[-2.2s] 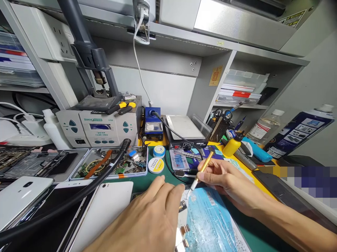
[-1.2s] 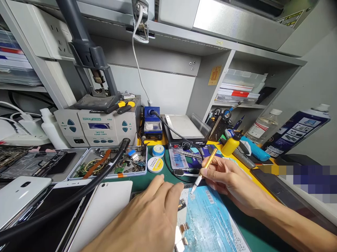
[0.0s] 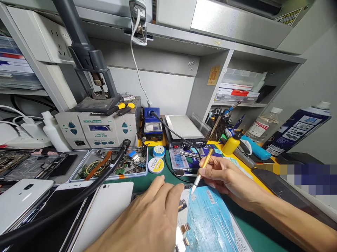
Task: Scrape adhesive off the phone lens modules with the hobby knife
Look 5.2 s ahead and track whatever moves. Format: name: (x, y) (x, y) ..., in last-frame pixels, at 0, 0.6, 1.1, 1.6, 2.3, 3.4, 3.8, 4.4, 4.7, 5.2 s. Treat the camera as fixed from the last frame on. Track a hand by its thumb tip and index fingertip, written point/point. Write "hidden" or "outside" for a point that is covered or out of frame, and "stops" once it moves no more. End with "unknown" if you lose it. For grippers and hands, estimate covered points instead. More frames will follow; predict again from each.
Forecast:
left hand: (186, 245)/(182, 188) (185, 245)/(182, 186) (185, 248)/(182, 188) (188, 251)/(182, 186) (176, 240)/(180, 188) (183, 247)/(183, 188) outside/(183, 188) outside/(182, 189) (185, 250)/(182, 188) outside/(183, 187)

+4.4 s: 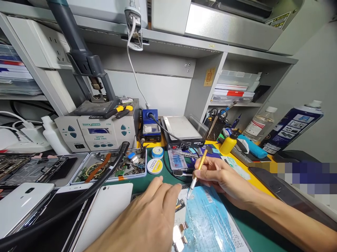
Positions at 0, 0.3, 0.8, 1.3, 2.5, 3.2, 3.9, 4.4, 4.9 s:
left hand: (187, 251)/(180, 188) (183, 247)/(180, 187) (186, 251)/(181, 186) (182, 247)/(180, 185) (179, 240)/(179, 187) (178, 240)/(179, 191) (186, 239)/(181, 189) (180, 239)/(179, 190) (180, 245)/(180, 188)

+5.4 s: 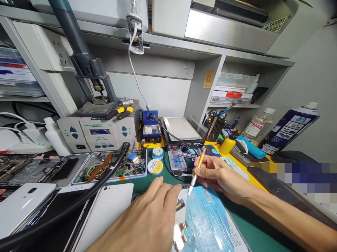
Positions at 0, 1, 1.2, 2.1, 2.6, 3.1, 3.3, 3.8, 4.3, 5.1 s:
gold-handled hobby knife: (197, 171) (198, 170) (198, 172) (198, 172) (199, 171) (199, 171) (200, 171) (202, 170) (206, 172) (213, 173)
left hand: (168, 233)/(179, 188) (179, 238)/(180, 187) (176, 238)/(179, 189) (181, 246)/(182, 189) (166, 228)/(179, 188) (166, 232)/(178, 189) (174, 238)/(179, 188) outside/(181, 189) (174, 233)/(181, 187) (173, 231)/(179, 187)
right hand: (191, 172)/(198, 168) (192, 172)/(198, 168) (193, 173)/(198, 168) (193, 174)/(199, 170) (194, 172)/(199, 167) (193, 171)/(200, 170) (194, 171)/(201, 169) (195, 170)/(201, 170) (199, 172)/(206, 173) (204, 174)/(211, 178)

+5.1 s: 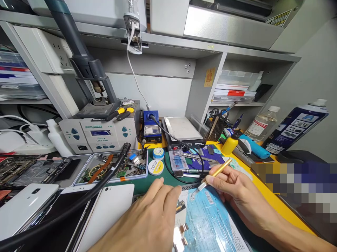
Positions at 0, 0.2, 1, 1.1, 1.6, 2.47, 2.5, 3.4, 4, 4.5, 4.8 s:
gold-handled hobby knife: (215, 174) (217, 177) (222, 182) (222, 182) (216, 176) (213, 173) (214, 175) (215, 177) (214, 174) (209, 176) (209, 175)
left hand: (174, 233)/(180, 188) (179, 237)/(181, 189) (183, 250)/(176, 187) (182, 244)/(176, 187) (167, 245)/(176, 187) (170, 251)/(173, 186) (170, 251)/(173, 186) (166, 224)/(175, 184) (169, 249)/(175, 186) (167, 251)/(174, 186) (170, 251)/(176, 187)
right hand: (205, 176)/(212, 179) (208, 177)/(214, 181) (212, 181)/(213, 181) (211, 180)/(212, 181) (208, 176)/(213, 183) (206, 176)/(209, 178) (207, 177)/(209, 179) (208, 177)/(212, 181) (204, 179)/(210, 179) (201, 179)/(206, 178) (203, 176)/(208, 175)

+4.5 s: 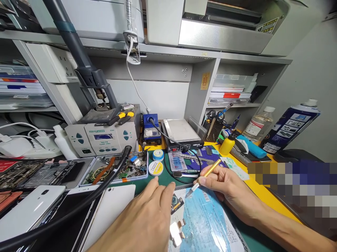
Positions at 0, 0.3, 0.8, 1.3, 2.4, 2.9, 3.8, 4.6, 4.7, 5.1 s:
gold-handled hobby knife: (205, 175) (206, 174) (204, 175) (212, 169) (214, 169) (218, 169) (217, 170) (222, 171) stops
lens module with black and gold connector: (176, 202) (176, 202) (176, 202) (173, 200) (114, 215) hidden hidden (113, 214) stops
square lens module with black flex cable: hidden hidden hidden hidden (144, 208) (142, 208) hidden outside stops
left hand: (166, 245)/(172, 185) (168, 244)/(174, 186) outside/(173, 183) (179, 208)/(172, 197) (119, 217)/(115, 201) (143, 225)/(138, 207) outside/(152, 237) (116, 211)/(112, 196) (121, 209)/(119, 193) (121, 208)/(123, 194)
right hand: (198, 178)/(203, 178) (199, 175)/(205, 175) (198, 177)/(202, 175) (205, 169)/(208, 171) (206, 167)/(208, 167) (209, 168)/(210, 169) (209, 167)/(212, 170) (218, 171)/(215, 168) (219, 170)/(215, 168) (216, 166)/(217, 167)

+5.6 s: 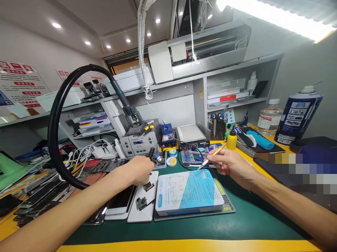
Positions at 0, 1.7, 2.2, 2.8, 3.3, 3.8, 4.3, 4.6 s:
gold-handled hobby knife: (213, 155) hidden hidden outside outside outside outside outside
blue and white flat box: (187, 191) outside outside outside outside outside outside outside
left hand: (151, 179)/(149, 172) outside outside outside outside outside outside outside

